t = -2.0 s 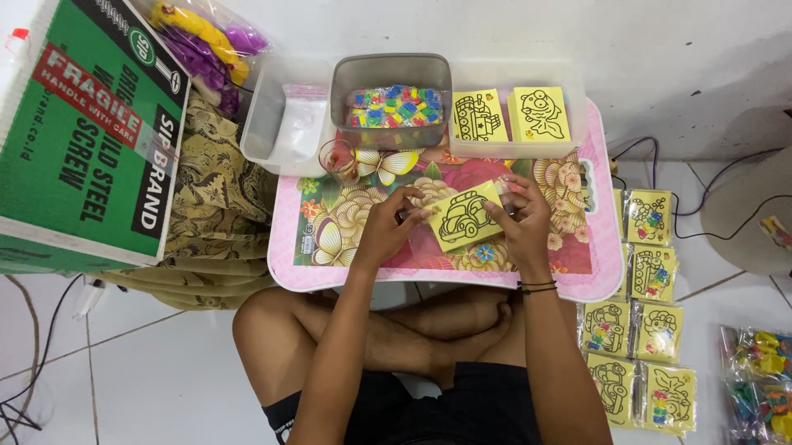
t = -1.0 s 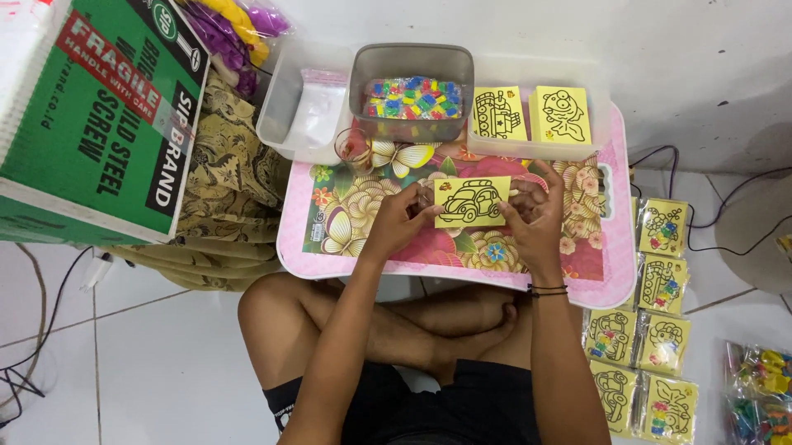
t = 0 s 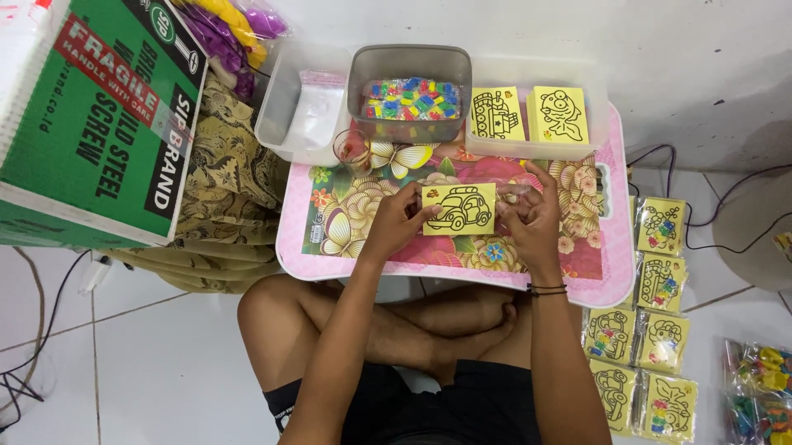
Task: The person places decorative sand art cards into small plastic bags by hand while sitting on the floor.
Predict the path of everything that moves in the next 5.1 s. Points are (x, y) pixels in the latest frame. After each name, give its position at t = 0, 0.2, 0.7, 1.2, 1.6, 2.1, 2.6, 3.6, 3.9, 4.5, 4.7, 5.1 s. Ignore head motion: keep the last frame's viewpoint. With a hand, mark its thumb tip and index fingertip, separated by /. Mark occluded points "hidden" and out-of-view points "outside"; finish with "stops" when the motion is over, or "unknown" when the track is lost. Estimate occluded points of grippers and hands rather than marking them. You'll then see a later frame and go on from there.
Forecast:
yellow sand art card with car drawing: (459, 209) (459, 205) (454, 201) (453, 204) (449, 202) (445, 201) (445, 207) (452, 214) (453, 211) (454, 209) (454, 210) (450, 203)
left hand: (440, 208)/(427, 206) (438, 204)/(427, 201) (435, 201)/(430, 200) (434, 198)/(429, 199) (429, 199)/(429, 185) (422, 197)/(422, 189) (423, 203)/(423, 193) (429, 205)/(431, 198) (423, 207)/(430, 194) (422, 207)/(429, 192) (424, 207)/(433, 195) (419, 202)/(428, 190)
right hand: (500, 205)/(531, 162) (504, 203)/(533, 162) (503, 206)/(529, 165) (505, 207)/(531, 166) (508, 204)/(532, 167) (544, 191)/(559, 164) (505, 202)/(509, 191) (493, 226)/(492, 200) (490, 221)/(494, 197) (494, 214)/(495, 198) (499, 205)/(498, 198) (535, 189)/(509, 183)

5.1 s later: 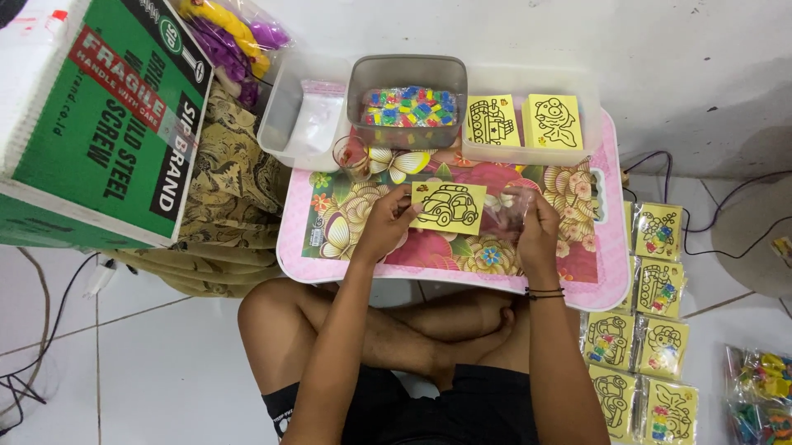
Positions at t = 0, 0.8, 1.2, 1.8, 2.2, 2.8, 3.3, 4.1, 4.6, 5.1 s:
yellow sand art card with car drawing: (448, 208) (443, 206) (437, 214) (423, 209) (436, 209) (438, 203) (434, 200) stops
small clear plastic bag: (467, 209) (459, 208) (444, 217) (429, 212) (446, 211) (455, 205) (452, 201) (451, 199) (448, 199) (447, 204)
thin wooden stick: hidden hidden hidden hidden (361, 161) (541, 195) (537, 205) (495, 194) hidden hidden
left hand: (418, 206)/(427, 195) (417, 203)/(421, 195) (414, 200)/(419, 205) (411, 197)/(403, 216) (412, 199)/(415, 200) (412, 200)/(417, 193) (410, 197)/(412, 193) stops
right hand: (531, 193)/(506, 189) (592, 181)/(574, 151) (371, 159)/(357, 143) (371, 166)/(367, 164) (375, 160)/(367, 161) (555, 183)/(554, 182) (542, 193)/(539, 191) (501, 196)/(499, 190) (454, 211)/(457, 196) (455, 222)/(455, 212)

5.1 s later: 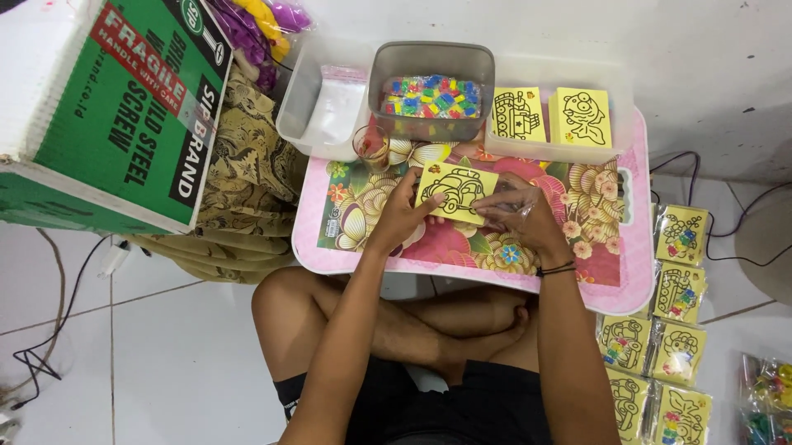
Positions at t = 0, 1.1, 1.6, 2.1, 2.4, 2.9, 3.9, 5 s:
small packet of colored sand: hidden hidden hidden hidden hidden (487, 87) (517, 194) (457, 202)
right hand: (478, 217)/(478, 206) (470, 219)/(478, 206) (551, 159)/(552, 161) (464, 90)/(454, 94) (455, 106)/(460, 99) (488, 99)/(480, 83) (499, 195)/(511, 179) (469, 217)/(478, 211)

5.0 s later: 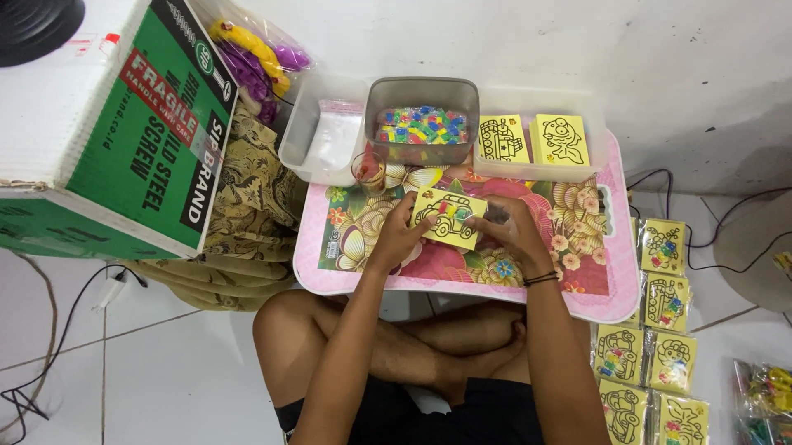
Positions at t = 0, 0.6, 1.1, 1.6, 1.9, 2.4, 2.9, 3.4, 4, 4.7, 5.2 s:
yellow sand art card with car drawing: (448, 218) (449, 218) (449, 219) (452, 219) (452, 217) (449, 214) (451, 193) (468, 199) (461, 208) (461, 215) (459, 215)
small clear plastic bag: (464, 220) (465, 222) (465, 222) (466, 221) (467, 219) (465, 215) (464, 187) (477, 188) (465, 197) (461, 203) (458, 204)
small packet of colored sand: (453, 216) (446, 214) (440, 209) (444, 209) (444, 207) (442, 204) (441, 195) (468, 212) (462, 219) stops
left hand: (428, 218)/(427, 203) (435, 219)/(432, 205) (430, 210)/(433, 206) (435, 210)/(437, 207) (432, 209)/(434, 207) (427, 207)/(430, 202) (425, 210)/(425, 187) (444, 215)/(444, 212) (445, 215)/(446, 217) (437, 212)/(436, 214) (434, 209)/(438, 215)
right hand: (465, 230)/(473, 224) (462, 219)/(469, 205) (463, 215)/(474, 206) (464, 214)/(474, 214) (464, 211)/(474, 214) (477, 204)/(478, 198) (469, 216)/(474, 217) (483, 205)/(489, 208) (479, 210)/(484, 214) (480, 209)/(482, 212) (488, 205)/(488, 196)

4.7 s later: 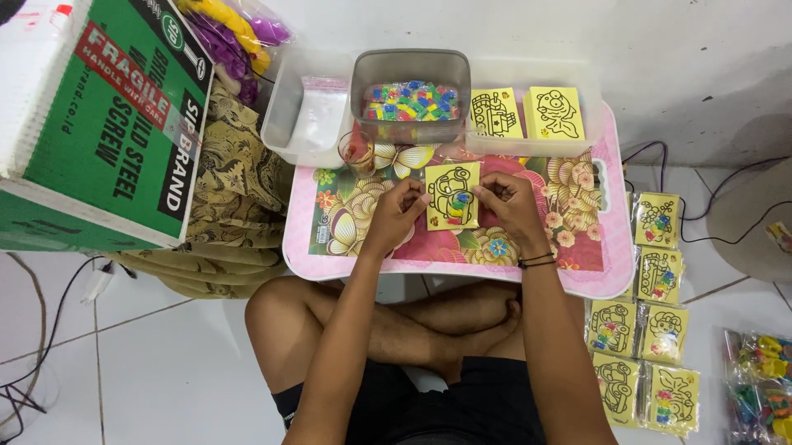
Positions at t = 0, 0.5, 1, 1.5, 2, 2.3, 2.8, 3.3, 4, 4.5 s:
small clear plastic bag: (453, 184) (450, 186) (454, 197) (454, 203) (453, 207) (452, 207) (456, 205) stops
small packet of colored sand: (458, 204) (459, 204) (456, 214) (458, 215) (456, 220) (457, 218) (460, 216) stops
left hand: (428, 195)/(427, 196) (425, 192)/(429, 198) (430, 197)/(429, 203) (426, 195)/(422, 175) (424, 191)/(423, 189) (424, 191)/(422, 190) (421, 198)/(419, 176) (421, 190)/(419, 171) (426, 196)/(432, 189) (427, 200)/(433, 187)
right hand: (473, 190)/(475, 194) (481, 186)/(480, 177) (476, 189)/(480, 159) (478, 188)/(480, 175) (474, 190)/(476, 182) (476, 188)/(480, 182) (480, 184)/(482, 178) (484, 182)/(484, 177) (480, 182)/(481, 176) (475, 189)/(483, 156)

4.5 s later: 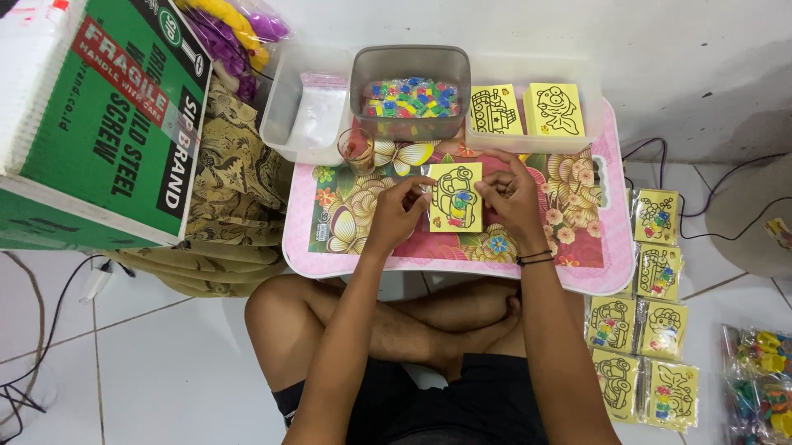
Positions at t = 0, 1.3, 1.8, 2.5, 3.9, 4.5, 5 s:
yellow sand art card with car drawing: (455, 198) (578, 235) (754, 352) (681, 272) (660, 257) (675, 271) (675, 271)
small clear plastic bag: (455, 197) (578, 235) (754, 352) (681, 272) (660, 257) (675, 271) (675, 271)
small packet of colored sand: (459, 208) (577, 245) (748, 363) (681, 281) hidden (673, 278) (673, 278)
right hand: (478, 185)/(486, 152) (602, 238)/(600, 225) (788, 360)/(791, 349) (708, 267)/(695, 256) (646, 276)/(647, 252) (585, 266)/(602, 250) (620, 252)/(628, 231)

